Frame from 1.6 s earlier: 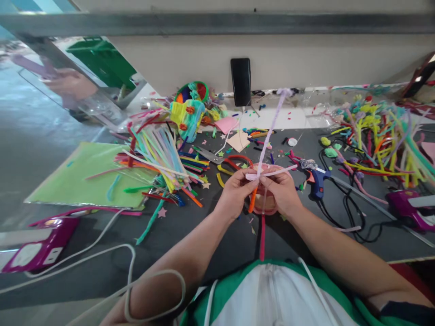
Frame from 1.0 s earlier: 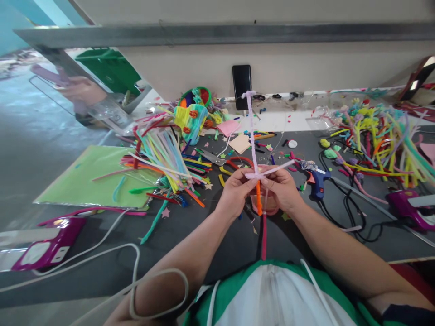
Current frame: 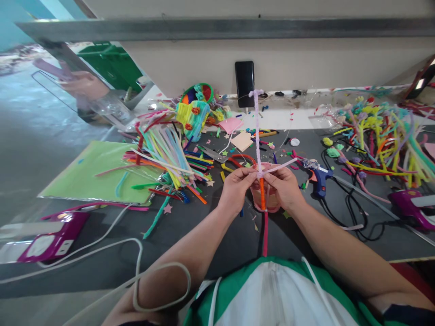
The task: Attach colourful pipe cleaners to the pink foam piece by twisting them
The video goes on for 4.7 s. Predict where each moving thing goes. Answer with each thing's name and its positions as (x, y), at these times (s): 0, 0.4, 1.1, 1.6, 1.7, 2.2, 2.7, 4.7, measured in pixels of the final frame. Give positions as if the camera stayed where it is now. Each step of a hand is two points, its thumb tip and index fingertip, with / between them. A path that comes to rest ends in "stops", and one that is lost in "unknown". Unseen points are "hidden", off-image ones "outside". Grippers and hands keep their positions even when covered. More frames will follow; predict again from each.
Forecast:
lilac and orange pipe cleaner assembly: (259, 159) (261, 158) (261, 161) (260, 161) (259, 161) (251, 163) (252, 166) (263, 173)
left hand: (257, 174)/(255, 173) (259, 175)/(256, 174) (255, 171)/(254, 174) (260, 174)/(261, 168) (262, 176)/(262, 169) (259, 175)/(259, 171) (260, 174)/(260, 175) (274, 189)/(274, 179)
right hand: (265, 175)/(264, 171) (265, 173)/(265, 172) (265, 172)/(266, 173) (264, 174)/(264, 172) (263, 175)/(263, 172) (258, 179)/(261, 179) (277, 165)/(275, 164) (286, 163)/(285, 165)

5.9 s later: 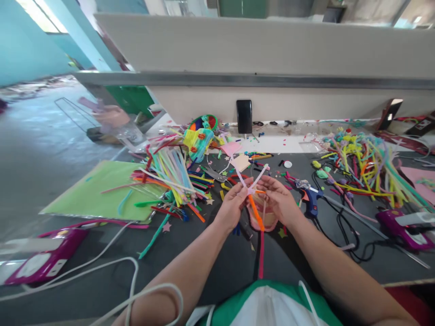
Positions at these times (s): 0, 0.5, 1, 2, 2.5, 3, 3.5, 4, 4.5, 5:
lilac and orange pipe cleaner assembly: (245, 185) (250, 188) (264, 178) (272, 177) (261, 184) (303, 163) (269, 179) (258, 182) (257, 185) (255, 186)
left hand: (248, 188)/(252, 180) (256, 194)/(260, 184) (241, 185)/(250, 180) (232, 182)/(237, 178) (218, 173)/(222, 169) (217, 174)/(221, 170) (219, 174)/(221, 169) (236, 153)/(236, 136) (227, 148)/(233, 140) (223, 149)/(229, 146)
right hand: (265, 191)/(265, 179) (259, 194)/(255, 189) (268, 187)/(262, 189) (274, 184)/(272, 189) (265, 191)/(263, 194) (301, 173)/(301, 174) (271, 188)/(267, 191) (264, 196)/(262, 199) (261, 198)/(259, 203) (262, 198)/(259, 203)

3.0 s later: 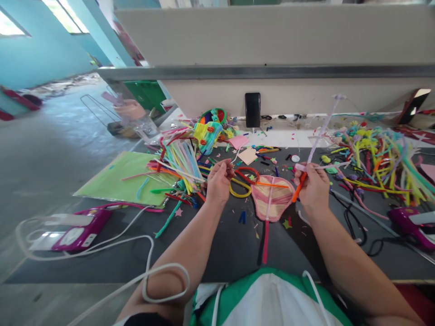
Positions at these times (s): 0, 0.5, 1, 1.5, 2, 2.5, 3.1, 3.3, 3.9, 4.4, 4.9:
lilac and orange pipe cleaner assembly: (311, 156) (275, 171) (265, 172) (263, 175) (261, 176) (260, 182) (269, 215) (272, 222) (276, 228) stops
left hand: (225, 164)/(229, 161) (227, 164)/(229, 160) (243, 143)/(243, 127) (235, 138)/(241, 131) (231, 140)/(237, 137) (242, 133)/(248, 128) (266, 159)/(271, 158) (274, 169)/(279, 168) (273, 174)/(281, 174) (269, 175)/(276, 174) (271, 175)/(281, 175)
right hand: (309, 165)/(308, 167) (277, 180)/(273, 182) (270, 186)/(268, 190) (267, 189)/(264, 194) (268, 188)/(265, 193) (264, 193)/(259, 194) (296, 170)/(275, 171) (277, 186)/(264, 186) (276, 185)/(269, 191) (282, 179)/(277, 182) (285, 177)/(279, 180)

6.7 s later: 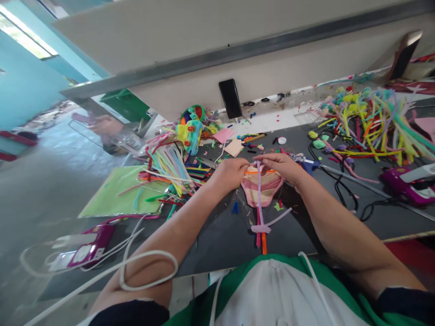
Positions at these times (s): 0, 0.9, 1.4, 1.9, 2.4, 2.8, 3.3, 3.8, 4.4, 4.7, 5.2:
lilac and orange pipe cleaner assembly: (260, 213) (259, 215) (265, 210) (258, 212) (236, 170) (238, 167) (239, 168) (240, 171) (236, 175) stops
left hand: (247, 167)/(251, 169) (246, 168)/(251, 170) (246, 167)/(258, 165) (251, 188)/(258, 179) (209, 146)/(214, 141) (182, 150)/(202, 140) (189, 152)/(198, 150) (192, 153)/(197, 148) (195, 154)/(192, 150) (194, 154)/(194, 153) (191, 153)/(183, 146)
right hand: (262, 162)/(254, 160) (261, 167)/(255, 165) (271, 157)/(265, 147) (281, 143)/(272, 144) (256, 167)/(249, 168) (247, 177)/(243, 171) (247, 178)/(243, 173) (248, 179)/(245, 177) (245, 185)/(244, 184) stops

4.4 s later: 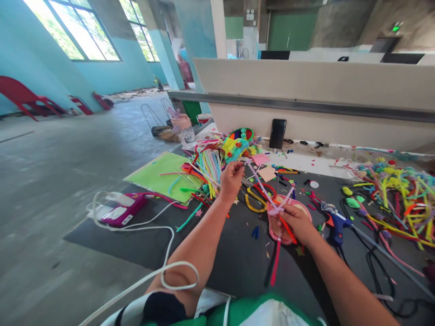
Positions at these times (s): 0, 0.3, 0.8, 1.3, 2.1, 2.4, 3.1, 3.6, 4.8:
lilac and orange pipe cleaner assembly: (272, 201) (272, 202) (272, 201) (287, 187) (280, 192) (280, 192) (280, 194) (287, 195) (283, 200)
left hand: (244, 169)/(244, 165) (243, 169)/(244, 168) (244, 168)/(240, 159) (273, 185)/(275, 187) (286, 198)/(286, 201) (286, 199)/(287, 200) (288, 202)/(285, 203) (291, 209)/(284, 207) (294, 212)/(292, 208)
right hand: (278, 214)/(274, 212) (278, 214)/(275, 212) (279, 213)/(274, 211) (290, 202)/(286, 198) (293, 202)/(293, 199) (290, 204)/(292, 203) (287, 205)/(289, 205) (306, 197)/(304, 195) (302, 202)/(297, 201)

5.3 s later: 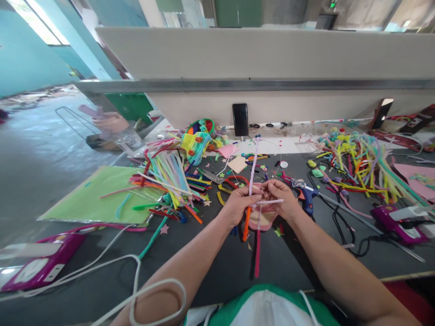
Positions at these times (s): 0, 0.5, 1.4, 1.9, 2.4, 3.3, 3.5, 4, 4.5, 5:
lilac and orange pipe cleaner assembly: (251, 188) (250, 190) (250, 190) (249, 191) (250, 192) (251, 193) (251, 193) (249, 189) (241, 185) (251, 182)
left hand: (262, 197)/(261, 193) (261, 196)/(261, 193) (262, 197)/(262, 191) (261, 197)/(260, 188) (260, 197)/(261, 186) (262, 199)/(262, 190) (262, 199)/(262, 189) (259, 195)/(260, 186) (253, 191)/(252, 186) (263, 202)/(264, 192)
right hand: (269, 185)/(266, 187) (267, 186)/(265, 187) (267, 187)/(265, 187) (267, 186)/(267, 186) (268, 185)/(267, 186) (266, 186)/(267, 188) (266, 186)/(267, 188) (264, 186)/(263, 184) (266, 195)/(263, 182) (266, 187)/(263, 182)

